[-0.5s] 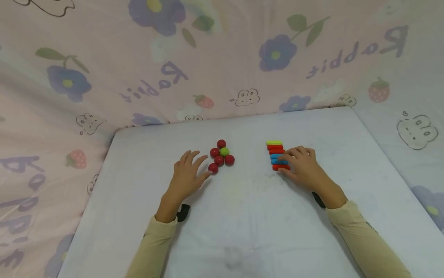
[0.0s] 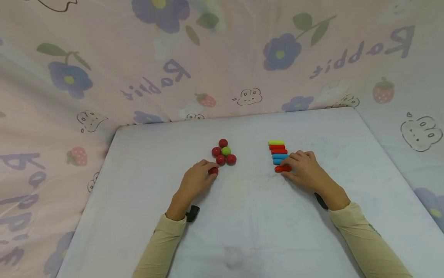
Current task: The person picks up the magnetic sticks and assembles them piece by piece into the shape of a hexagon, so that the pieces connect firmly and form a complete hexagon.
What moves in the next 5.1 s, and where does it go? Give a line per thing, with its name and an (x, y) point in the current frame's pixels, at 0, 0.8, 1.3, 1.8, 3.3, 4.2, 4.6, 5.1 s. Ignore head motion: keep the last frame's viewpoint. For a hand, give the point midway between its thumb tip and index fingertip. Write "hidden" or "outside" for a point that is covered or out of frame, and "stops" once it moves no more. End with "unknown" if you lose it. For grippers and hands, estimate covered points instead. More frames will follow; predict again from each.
red magnetic stick: (283, 168) (283, 169) (283, 169) (283, 169) (283, 170) (273, 171) (255, 167) (232, 175)
right hand: (284, 171) (286, 172) (286, 172) (286, 172) (286, 172) (275, 175) (256, 170) (234, 178)

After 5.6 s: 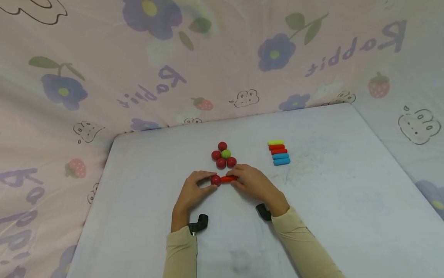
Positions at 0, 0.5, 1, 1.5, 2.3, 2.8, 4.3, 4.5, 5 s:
red magnetic ball: (232, 162) (232, 162) (232, 162) (231, 163) (233, 166) (235, 166) (241, 175) stops
right hand: (231, 182) (235, 178) (253, 158) (235, 163) (235, 168) (236, 168) (243, 177) stops

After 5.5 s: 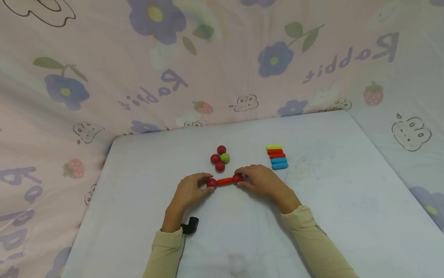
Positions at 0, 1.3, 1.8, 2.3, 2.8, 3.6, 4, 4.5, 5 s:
red magnetic stick: (225, 181) (224, 182) (224, 181) (224, 181) (224, 181) (225, 182) (224, 182) (224, 183) (219, 189)
red magnetic ball: (237, 179) (237, 179) (237, 178) (237, 178) (237, 178) (237, 179) (238, 179) (237, 179) (231, 186)
blue magnetic stick: (280, 166) (280, 167) (282, 168) (282, 168) (279, 170) (273, 170) (263, 173) (250, 178) (244, 185)
left hand: (214, 185) (216, 186) (215, 185) (215, 185) (215, 185) (216, 186) (216, 186) (216, 187) (220, 192)
right hand: (239, 181) (283, 171) (283, 171) (282, 172) (281, 172) (274, 175) (264, 178) (251, 181) (245, 187)

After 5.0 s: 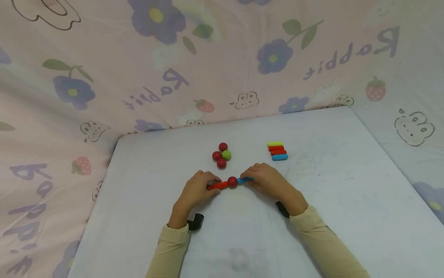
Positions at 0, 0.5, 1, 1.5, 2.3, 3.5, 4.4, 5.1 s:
green magnetic ball: (226, 155) (226, 155) (226, 155) (226, 155) (226, 155) (227, 156) (232, 158) (239, 156)
left hand: (222, 188) (223, 187) (231, 187) stops
right hand: (246, 183) (245, 184) (241, 188) (241, 188) (238, 169) (229, 160) (233, 161) (239, 158)

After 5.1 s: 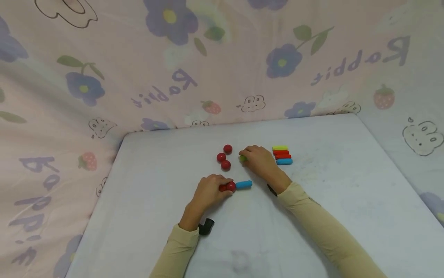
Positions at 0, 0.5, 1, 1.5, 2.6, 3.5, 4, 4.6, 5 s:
green magnetic ball: (243, 158) (250, 158) (255, 170) (255, 176) (255, 179) stops
right hand: (244, 160) (251, 160) (256, 172) (257, 178) (256, 182) (255, 182) (256, 182) (302, 157) (289, 166)

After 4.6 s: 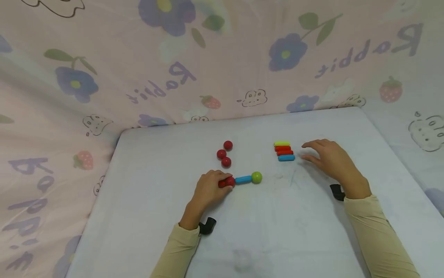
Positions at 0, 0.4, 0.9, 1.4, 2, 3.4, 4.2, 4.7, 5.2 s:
red magnetic stick: (222, 183) (222, 184) (222, 184) (222, 184) (222, 183) (222, 184) (222, 184) (212, 185) (202, 187)
blue magnetic stick: (243, 179) (244, 180) (244, 180) (244, 180) (244, 180) (244, 180) (243, 180) (238, 182) (235, 185)
green magnetic ball: (257, 178) (257, 178) (257, 178) (257, 177) (257, 178) (257, 178) (257, 178) (252, 180) (247, 183)
blue magnetic stick: (287, 158) (286, 159) (286, 161) (287, 162) (287, 163) (279, 169) (270, 176) (265, 179) (260, 183)
right hand: (305, 154) (292, 163) (291, 163) (291, 166) (291, 166) (282, 172) (273, 178) (268, 182) (263, 186)

